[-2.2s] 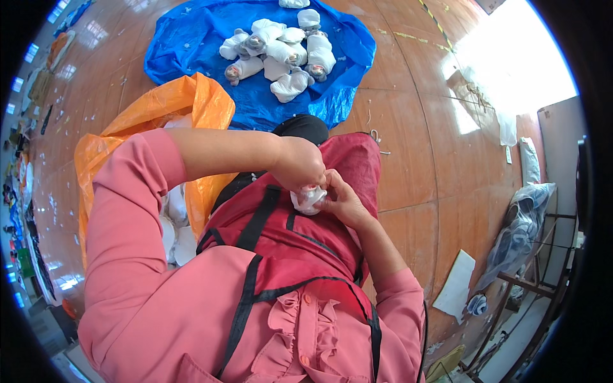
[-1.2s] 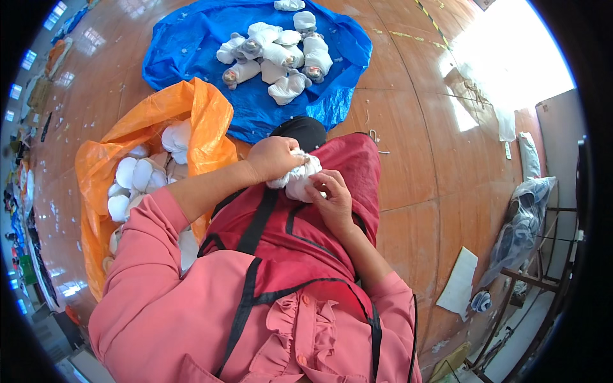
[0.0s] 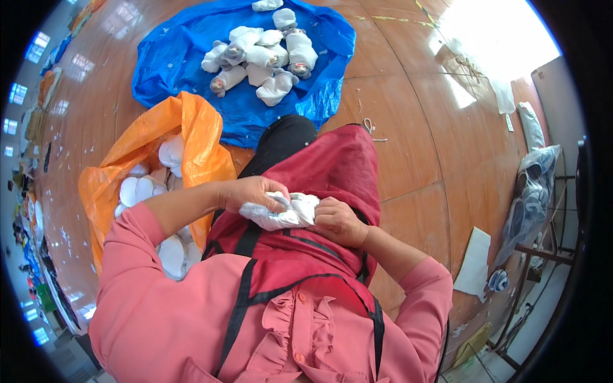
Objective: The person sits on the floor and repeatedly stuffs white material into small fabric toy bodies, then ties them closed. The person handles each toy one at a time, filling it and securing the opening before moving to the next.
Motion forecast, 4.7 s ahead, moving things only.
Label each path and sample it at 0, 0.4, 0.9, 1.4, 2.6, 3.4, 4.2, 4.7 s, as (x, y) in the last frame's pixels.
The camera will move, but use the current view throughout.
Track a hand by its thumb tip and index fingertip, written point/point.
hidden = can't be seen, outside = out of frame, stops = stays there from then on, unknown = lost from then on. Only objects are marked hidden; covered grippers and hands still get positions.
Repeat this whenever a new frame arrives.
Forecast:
white fabric doll with grey furry head: (279, 211) (286, 205) (282, 209) (282, 217) (287, 224) (296, 227) (293, 200) (295, 199)
left hand: (283, 211)/(289, 207) (292, 203)/(294, 200) (292, 213)/(288, 202) (293, 225)/(285, 207) (290, 243)/(291, 224) (287, 249)/(294, 240) (274, 204)/(291, 201) (276, 197)/(291, 196)
right hand: (310, 230)/(323, 227) (315, 221)/(323, 211) (304, 202)/(301, 187) (301, 199)/(302, 197) (299, 197)/(298, 200) (304, 202)/(300, 206) (300, 213)/(298, 181) (298, 214)/(301, 186)

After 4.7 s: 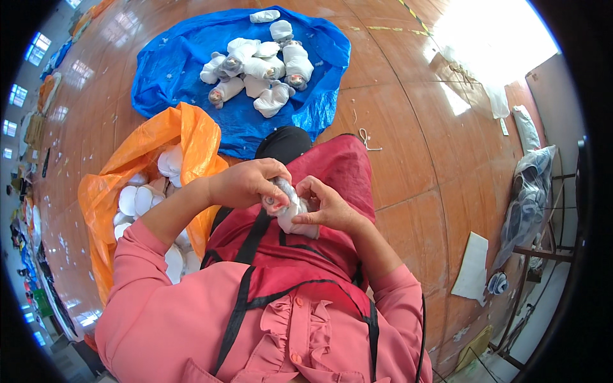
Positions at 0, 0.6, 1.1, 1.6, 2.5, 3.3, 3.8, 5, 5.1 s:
white fabric doll with grey furry head: (291, 208) (331, 198) (346, 203) (342, 206) (337, 209) (339, 200) (337, 200) (343, 218) (339, 221)
left hand: (273, 205)/(287, 204) (326, 215)/(323, 190) (337, 219)/(341, 194) (339, 225)/(337, 199) (329, 223)/(334, 210) (337, 223)/(335, 209) (325, 210)/(331, 203) (344, 221)/(340, 206) (341, 220)/(339, 210)
right hand: (295, 222)/(298, 195) (338, 214)/(346, 173) (348, 212)/(367, 168) (345, 208)/(364, 187) (334, 190)/(349, 187) (336, 184)/(346, 183) (334, 183)/(343, 181) (348, 223)/(356, 195) (346, 226)/(355, 202)

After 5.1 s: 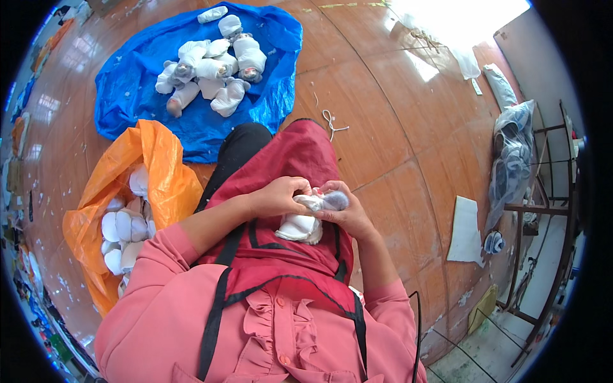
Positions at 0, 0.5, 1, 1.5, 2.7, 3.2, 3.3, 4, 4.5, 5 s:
white fabric doll with grey furry head: (308, 213) (307, 222) (305, 220) (305, 209) (289, 196) (286, 203) (288, 203) (292, 195) (268, 200) (267, 203)
left hand: (310, 212)/(306, 201) (305, 217)/(305, 211) (302, 222)/(296, 210) (295, 201)/(288, 195) (288, 200)/(274, 186) (283, 205)/(274, 191) (283, 209)/(275, 194) (281, 194)/(274, 163) (269, 192)/(272, 139) (266, 205)/(271, 173)
right hand: (316, 216)/(323, 190) (314, 224)/(318, 199) (309, 221)/(315, 200) (310, 211)/(315, 186) (294, 190)/(306, 174) (304, 182)/(303, 177) (303, 181)/(302, 178) (293, 175)/(300, 158) (268, 182)/(253, 164) (276, 201)/(277, 182)

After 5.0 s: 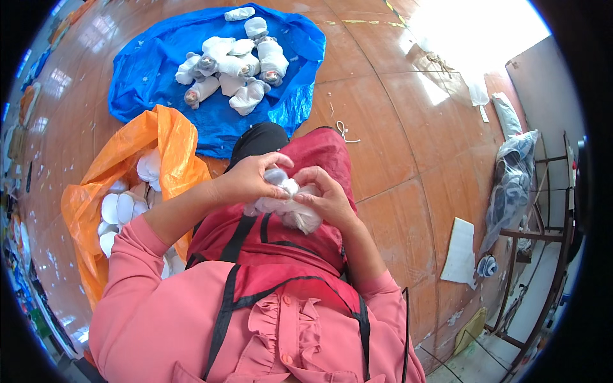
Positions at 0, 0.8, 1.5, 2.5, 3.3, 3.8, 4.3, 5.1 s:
white fabric doll with grey furry head: (284, 199) (284, 208) (272, 173) (259, 177) (258, 180) (259, 184) (260, 182) (275, 191)
left hand: (284, 200)/(291, 171) (287, 203)/(278, 191) (277, 147)/(265, 151) (269, 153)/(254, 155) (268, 150)/(265, 158) (273, 161)/(265, 164) (271, 158)/(267, 164) (260, 204)/(286, 151)
right hand: (294, 198)/(296, 180) (295, 208)/(301, 215) (282, 179)/(295, 189) (280, 185)/(279, 172) (271, 197)/(270, 182) (263, 203)/(270, 190) (267, 211)/(276, 195) (286, 199)/(287, 184)

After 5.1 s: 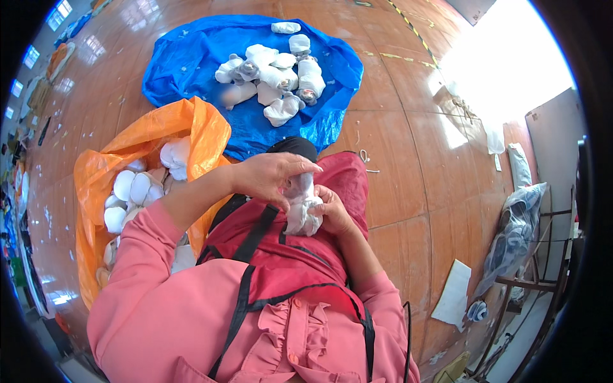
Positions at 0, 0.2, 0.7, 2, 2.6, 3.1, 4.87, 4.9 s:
white fabric doll with grey furry head: (302, 202) (302, 203) (304, 203) (289, 194) (290, 182) (294, 186) (299, 189) (299, 189)
left hand: (286, 211)/(320, 166) (300, 207)/(320, 174) (320, 186)/(310, 175) (303, 165)/(285, 168) (302, 160)/(287, 162) (307, 163)/(292, 164) (289, 195)/(304, 184) (290, 194)/(306, 186)
right hand: (309, 211)/(312, 197) (311, 214)/(311, 200) (313, 206)/(309, 194) (295, 204)/(300, 196) (290, 204)/(297, 196) (292, 202)/(306, 204) (308, 210)/(318, 216) (308, 210)/(318, 216)

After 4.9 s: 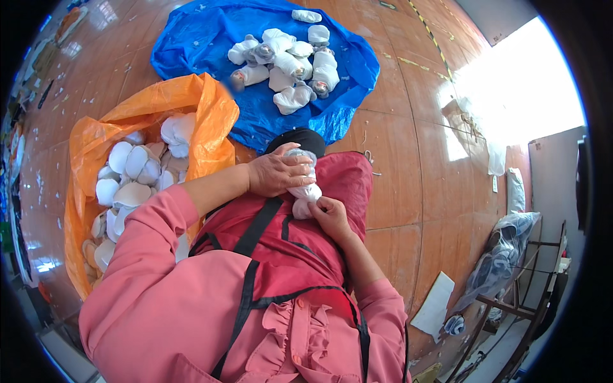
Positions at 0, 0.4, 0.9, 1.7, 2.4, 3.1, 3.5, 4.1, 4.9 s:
white fabric doll with grey furry head: (304, 183) (302, 188) (304, 188) (292, 179) (295, 183) (291, 179) (287, 176) (289, 183) (287, 196)
left hand: (294, 188)/(312, 181) (298, 189)/(315, 184) (299, 187)/(312, 185) (288, 180)/(290, 165) (300, 173)/(296, 166) (309, 155)/(292, 158) (308, 149)/(291, 155) (316, 158)/(292, 156) (313, 153)/(297, 170)
right hand: (308, 205)/(317, 213) (305, 206)/(314, 214) (307, 204)/(313, 214) (291, 199)/(306, 195) (293, 191)/(304, 196) (298, 192)/(304, 200) (294, 196)/(299, 206) (322, 188)/(320, 184) (301, 205)/(303, 195)

